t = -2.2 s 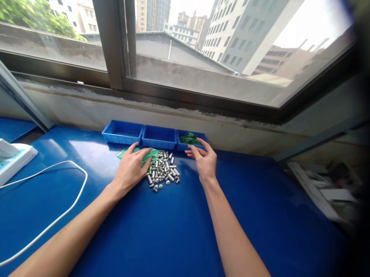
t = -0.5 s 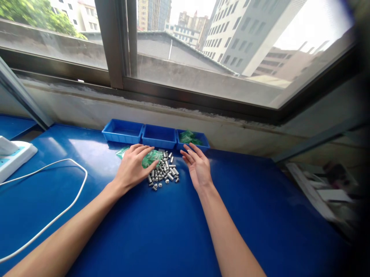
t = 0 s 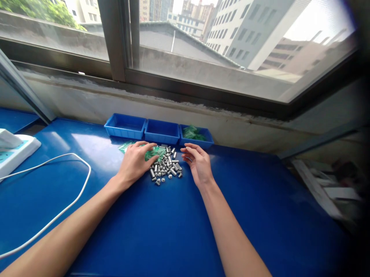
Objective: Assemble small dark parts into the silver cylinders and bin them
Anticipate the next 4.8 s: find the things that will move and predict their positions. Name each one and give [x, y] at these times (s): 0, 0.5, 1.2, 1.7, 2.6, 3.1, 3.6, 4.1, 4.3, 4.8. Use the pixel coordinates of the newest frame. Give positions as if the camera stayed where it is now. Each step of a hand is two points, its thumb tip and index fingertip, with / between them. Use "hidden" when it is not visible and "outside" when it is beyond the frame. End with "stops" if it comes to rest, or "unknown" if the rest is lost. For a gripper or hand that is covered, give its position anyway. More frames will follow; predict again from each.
small green plastic bag: hidden [156, 152] [157, 154] [160, 150] [170, 155] [191, 132] stops
small green plastic bag: hidden hidden hidden hidden hidden hidden [135, 154] [131, 153] [132, 151] [148, 142]
left hand: [158, 155]/[158, 145] [154, 148]/[157, 146] [158, 157]/[159, 149] [160, 150]/[159, 146] [165, 153]/[164, 141] [162, 158]/[166, 154] [132, 144]/[134, 143] [128, 140]/[130, 140] [134, 140]/[134, 141] [146, 132]/[148, 130]
right hand: [187, 147]/[186, 145] [183, 148]/[182, 146] [179, 150]/[178, 147] [181, 148]/[181, 143] [177, 146]/[174, 155] [190, 136]/[191, 135] [130, 173]/[132, 149] [126, 162]/[127, 146] [132, 156]/[129, 146] [148, 144]/[142, 137]

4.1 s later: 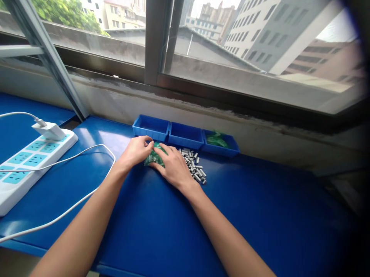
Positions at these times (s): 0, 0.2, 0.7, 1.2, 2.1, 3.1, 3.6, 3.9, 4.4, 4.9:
small green plastic bag: hidden hidden [187, 154] [210, 176] [219, 178] [218, 155] [228, 144] stops
small green plastic bag: [156, 155] [157, 153] [177, 146] [190, 158] [193, 159] [193, 159] [193, 159] [194, 158] [199, 155] [207, 157]
left hand: [153, 142]/[154, 142] [159, 142]/[157, 143] [176, 136]/[175, 134] [187, 155]/[185, 147] [196, 172]/[198, 162] [196, 172]/[201, 161] [198, 173]/[199, 164] [198, 170]/[198, 164] [199, 166]/[203, 150] [205, 170]/[210, 156]
right hand: [151, 164]/[152, 148] [157, 158]/[154, 148] [178, 149]/[172, 141] [208, 157]/[201, 153] [210, 174]/[210, 167] [222, 155]/[221, 153] [218, 152]/[222, 143] [218, 154]/[223, 142] [213, 159]/[214, 143] [207, 161]/[214, 145]

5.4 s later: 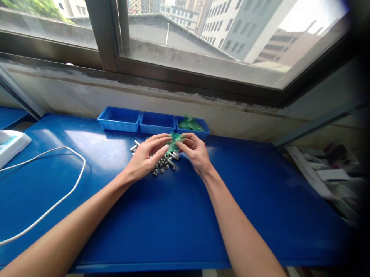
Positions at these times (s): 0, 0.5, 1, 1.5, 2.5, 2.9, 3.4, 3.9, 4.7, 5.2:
small green plastic bag: [175, 142] [179, 142] [181, 138] [191, 123] [189, 123] [189, 123] [189, 123] hidden hidden hidden
small green plastic bag: hidden [162, 149] [162, 149] [162, 144] [167, 140] [168, 143] [183, 133] [188, 123] [190, 121] [190, 121]
small green plastic bag: hidden hidden hidden hidden [164, 151] [163, 151] [160, 148] [162, 149] [168, 140] [167, 140]
left hand: [168, 147]/[174, 139] [161, 148]/[165, 143] [164, 153]/[167, 145] [164, 152]/[169, 146] [166, 143]/[162, 135] [166, 144]/[163, 137] [160, 144]/[163, 135] [163, 154]/[165, 143] [162, 144]/[168, 139] [163, 139]/[162, 138]
right hand: [177, 143]/[180, 139] [179, 144]/[184, 141] [184, 136]/[189, 137] [195, 126]/[197, 121] [171, 144]/[172, 143] [173, 144]/[174, 142] [186, 132]/[194, 129] [191, 128]/[196, 120] [172, 144]/[173, 133] [174, 142]/[174, 141]

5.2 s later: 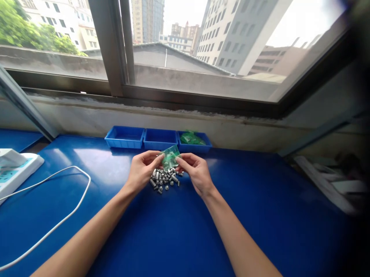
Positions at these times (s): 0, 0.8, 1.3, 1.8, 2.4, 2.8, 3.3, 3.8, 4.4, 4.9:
small green plastic bag: [170, 157] [195, 139] [191, 138] stops
left hand: [167, 156]/[165, 155] [167, 166]/[170, 161] [168, 168]/[172, 163] [164, 166]/[169, 162] [156, 161]/[159, 156] [154, 161]/[156, 156] [153, 163]/[157, 156] [145, 162]/[148, 159] [146, 167]/[150, 159] [148, 161]/[152, 159]
right hand: [177, 158]/[177, 157] [206, 144]/[206, 141] [189, 149]/[191, 140] [186, 154]/[183, 152] [180, 169]/[178, 168] [180, 170]/[176, 167] [176, 167]/[175, 165] [171, 168]/[169, 167] [164, 169]/[160, 166] [167, 161]/[170, 161]

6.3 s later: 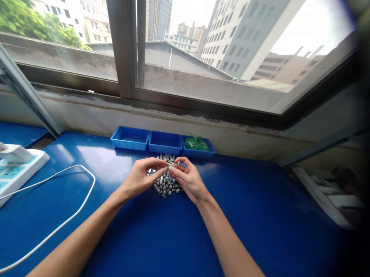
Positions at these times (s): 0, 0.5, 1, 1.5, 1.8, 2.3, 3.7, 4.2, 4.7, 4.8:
small metal part: [169, 167] [146, 147] [137, 141] stops
left hand: [167, 169]/[170, 166] [147, 147]/[145, 146] [147, 150]/[148, 145] [148, 159]/[154, 155] [154, 165]/[161, 156] [152, 162]/[155, 158] [151, 162]/[155, 158] [150, 162]/[154, 159] [162, 174]/[165, 166] [161, 173]/[163, 168]
right hand: [172, 168]/[176, 162] [171, 165]/[170, 161] [171, 172]/[167, 167] [164, 169]/[163, 167] [161, 166]/[168, 164] [161, 164]/[166, 162] [167, 174]/[164, 174] [167, 174]/[164, 172] [164, 166]/[167, 164] [162, 167]/[166, 165]

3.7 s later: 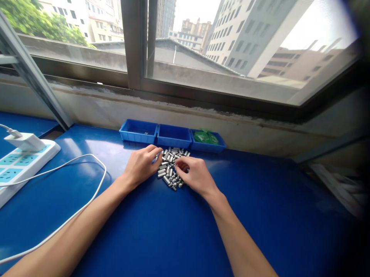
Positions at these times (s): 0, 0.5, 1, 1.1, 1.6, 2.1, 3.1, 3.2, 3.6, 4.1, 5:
small metal part: hidden [176, 164] [174, 157] [172, 157] [146, 131] [147, 132] hidden hidden hidden hidden hidden
small metal part: hidden hidden hidden hidden hidden hidden hidden hidden hidden [172, 151] [140, 129]
left hand: [161, 154]/[165, 151] [160, 154]/[164, 151] [172, 166]/[175, 158] [171, 164]/[173, 160] [145, 132]/[144, 131] [163, 156]/[167, 156] [162, 158]/[169, 155] [163, 159]/[169, 156] [162, 156]/[167, 153] [163, 155]/[169, 151] [141, 127]/[140, 127]
right hand: [177, 166]/[174, 167] [177, 166]/[174, 164] [175, 157]/[177, 156] [174, 158]/[176, 156] [183, 157]/[182, 155] [180, 163]/[175, 160] [185, 159]/[182, 156] [184, 161]/[181, 157] [168, 163]/[166, 157] [174, 152]/[172, 153] [180, 158]/[178, 157]

